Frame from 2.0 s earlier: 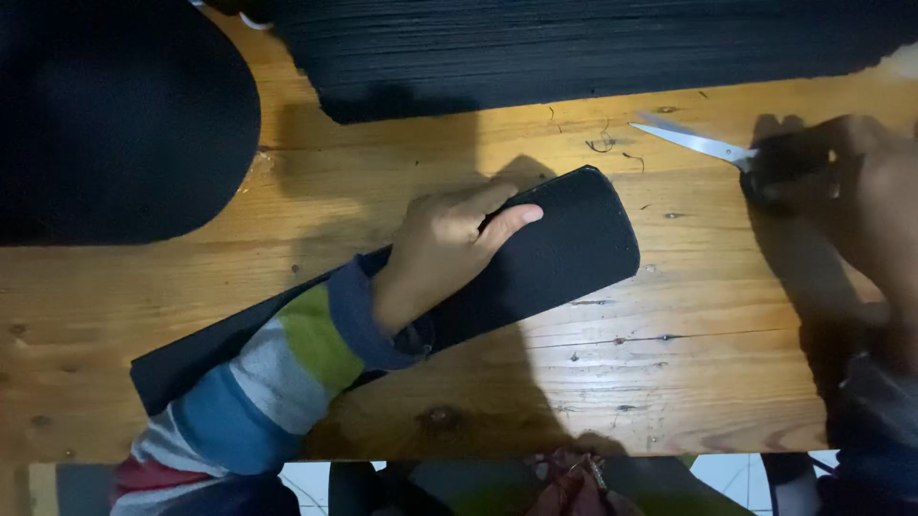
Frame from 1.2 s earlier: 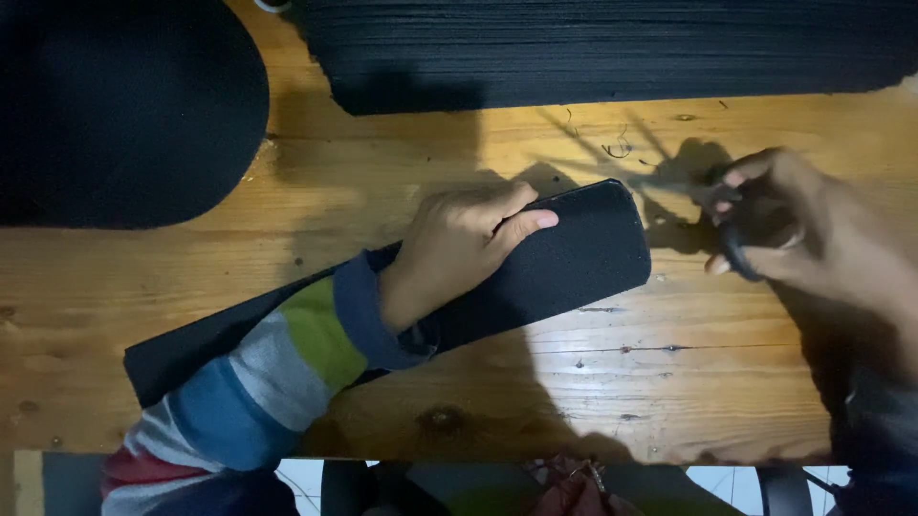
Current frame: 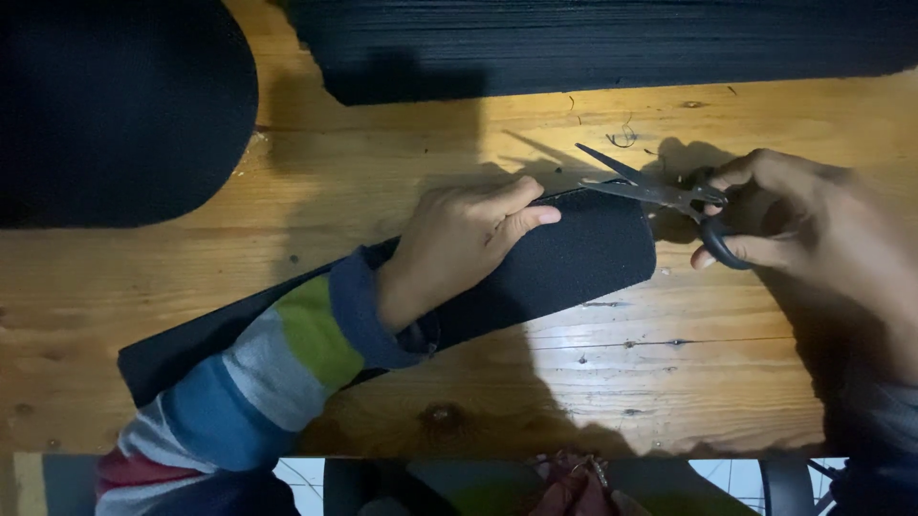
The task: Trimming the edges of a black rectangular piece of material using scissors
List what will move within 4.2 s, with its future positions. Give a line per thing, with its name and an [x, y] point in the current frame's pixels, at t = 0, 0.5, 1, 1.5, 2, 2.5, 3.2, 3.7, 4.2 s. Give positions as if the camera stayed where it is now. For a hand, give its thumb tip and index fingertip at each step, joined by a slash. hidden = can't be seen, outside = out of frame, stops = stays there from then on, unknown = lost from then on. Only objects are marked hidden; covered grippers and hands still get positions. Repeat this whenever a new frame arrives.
black-handled scissors: [674, 198] [675, 203] [671, 201] [676, 198] [669, 199] [656, 201] [655, 202] [653, 199] [689, 174]
left hand: [552, 213]/[512, 220] [550, 217]/[519, 216] [550, 215]/[511, 220] [553, 213]/[508, 223] [547, 219]/[543, 193] [546, 217]/[550, 194] [542, 218]/[552, 198] [546, 219]/[548, 193] [546, 217]/[550, 185]
right hand: [718, 257]/[719, 194] [705, 252]/[720, 201] [694, 255]/[717, 203] [700, 243]/[712, 210] [694, 265]/[703, 188] [686, 269]/[687, 185] [681, 274]/[686, 197] [680, 264]/[703, 197] [706, 256]/[722, 166]

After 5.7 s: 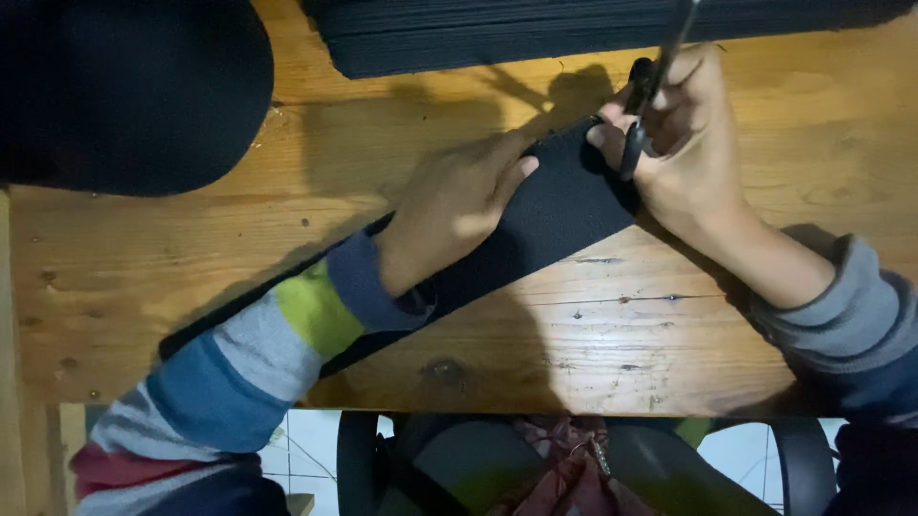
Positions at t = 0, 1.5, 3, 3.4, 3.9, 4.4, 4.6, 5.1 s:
black-handled scissors: [653, 83] [645, 151] [646, 149] [652, 149] [682, 124] [652, 149] stops
black rectangular piece of material: [416, 269] [410, 247] stops
left hand: [532, 164]/[531, 151] [542, 145]/[562, 124] [549, 150]/[561, 128] [550, 150]/[564, 126] [557, 148]/[568, 124] [544, 145]/[569, 121] [545, 148]/[568, 121] [550, 151]/[570, 122]
right hand: [591, 131]/[658, 94] [683, 226]/[695, 150] [693, 197]/[706, 144] [693, 198]/[709, 142] [700, 195]/[716, 130] [687, 216]/[700, 143] stops

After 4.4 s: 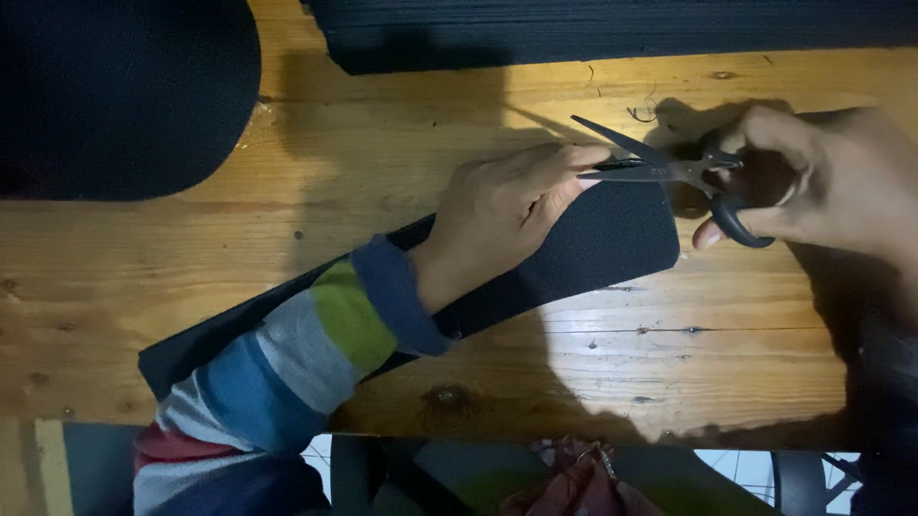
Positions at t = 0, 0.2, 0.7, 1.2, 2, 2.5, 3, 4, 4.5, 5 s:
black-handled scissors: [678, 171] [679, 170] [677, 170] [678, 168] [747, 125] [699, 148] [683, 156] [682, 156] [685, 156] [736, 125]
right hand: [711, 247]/[732, 168] [714, 250]/[734, 166] [714, 247]/[733, 169] [702, 245]/[743, 162] [737, 206]/[768, 136] [727, 232]/[735, 154] [720, 231]/[735, 159] [718, 231]/[749, 158] [714, 212]/[752, 147] [735, 195]/[764, 139]

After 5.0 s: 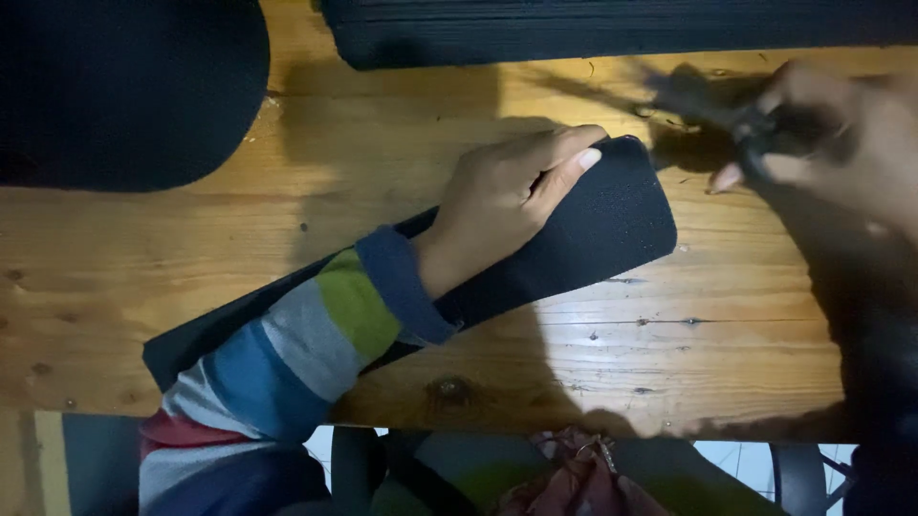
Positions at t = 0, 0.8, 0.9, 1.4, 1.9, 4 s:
black-handled scissors: [732, 118] [844, 135] stops
black rectangular piece of material: [422, 269] [405, 297] [406, 293] [402, 296] [406, 285] [628, 177]
left hand: [587, 162]/[604, 137] [589, 165]/[599, 144] [590, 165]/[600, 140] [584, 167]/[597, 131] [597, 171]/[610, 119] [357, 142]/[325, 143]
right hand: [732, 188]/[759, 133] [848, 105]/[848, 96] [776, 110]/[770, 96] [690, 112]/[695, 131] [615, 166]/[606, 143] unknown

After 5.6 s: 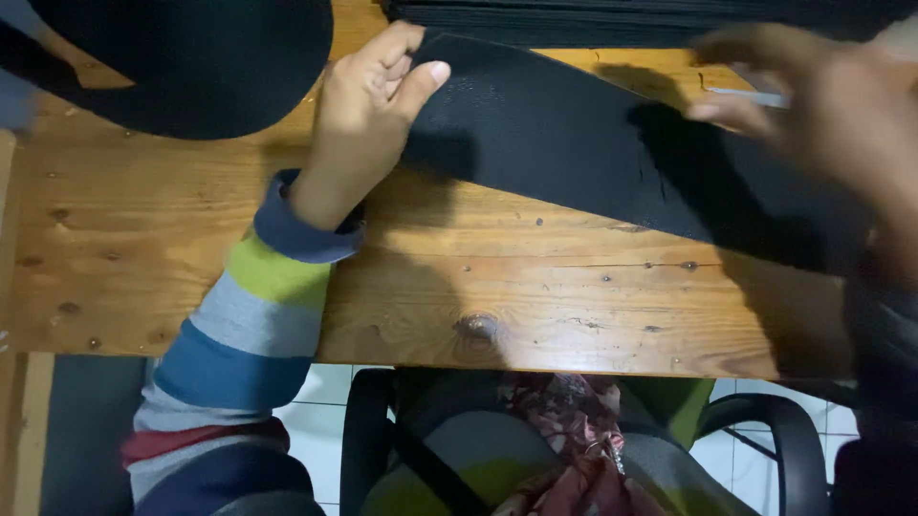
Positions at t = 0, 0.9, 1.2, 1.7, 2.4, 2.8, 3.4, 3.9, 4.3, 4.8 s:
black rectangular piece of material: [638, 161] [702, 154] [745, 150] [693, 97] [538, 189] [522, 193] [531, 169] [528, 171] stops
left hand: [443, 69]/[449, 61] [595, 91]/outside [711, 198]/[668, 181] [610, 105]/[618, 71] [443, 170]/[437, 169] [432, 172]/[414, 176] [434, 136]/[429, 128] [437, 142]/[428, 136] stops
right hand: [703, 115]/[710, 54] [803, 38]/[793, 51] unknown

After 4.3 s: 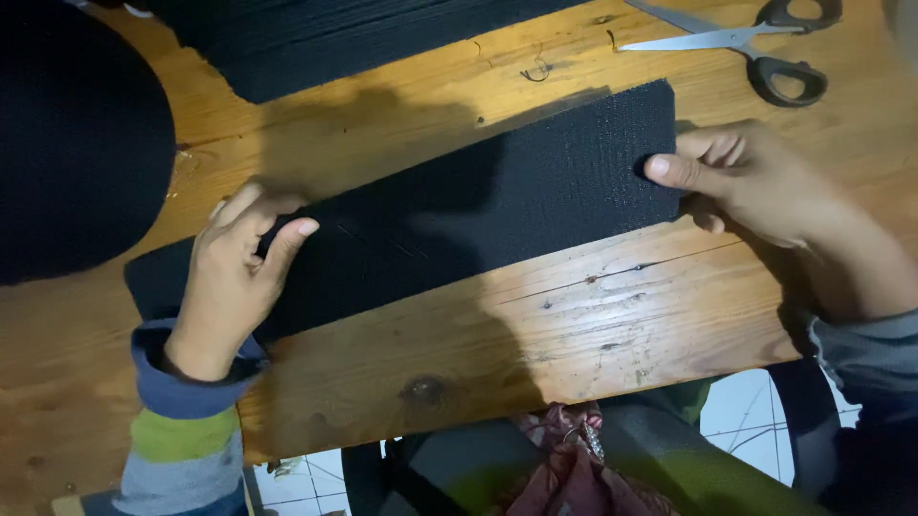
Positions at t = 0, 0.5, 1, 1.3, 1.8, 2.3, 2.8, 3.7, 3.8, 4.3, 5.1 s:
black rectangular piece of material: [413, 226] [414, 227] [428, 227] [449, 229] [424, 225] [415, 318] [411, 278] [394, 281] stops
left hand: [310, 226]/[303, 214] [308, 224]/[306, 211] [298, 240]/[293, 221] [242, 297]/[231, 262] [303, 281]/[254, 194] [535, 180]/[508, 178] [507, 158]/[462, 171] [488, 153]/[471, 155] [488, 152]/[463, 158] [491, 155]/[491, 139] [486, 154]/[492, 143]
right hand: [646, 169]/[690, 197] [637, 170]/[700, 196] [659, 157]/[712, 186] [669, 149]/[753, 160] [639, 143]/[705, 183] [572, 184]/[644, 192] [573, 174]/[614, 197] [574, 146]/[578, 179] [575, 142]/[578, 173] [561, 137]/[567, 137] [560, 143]/[565, 138]

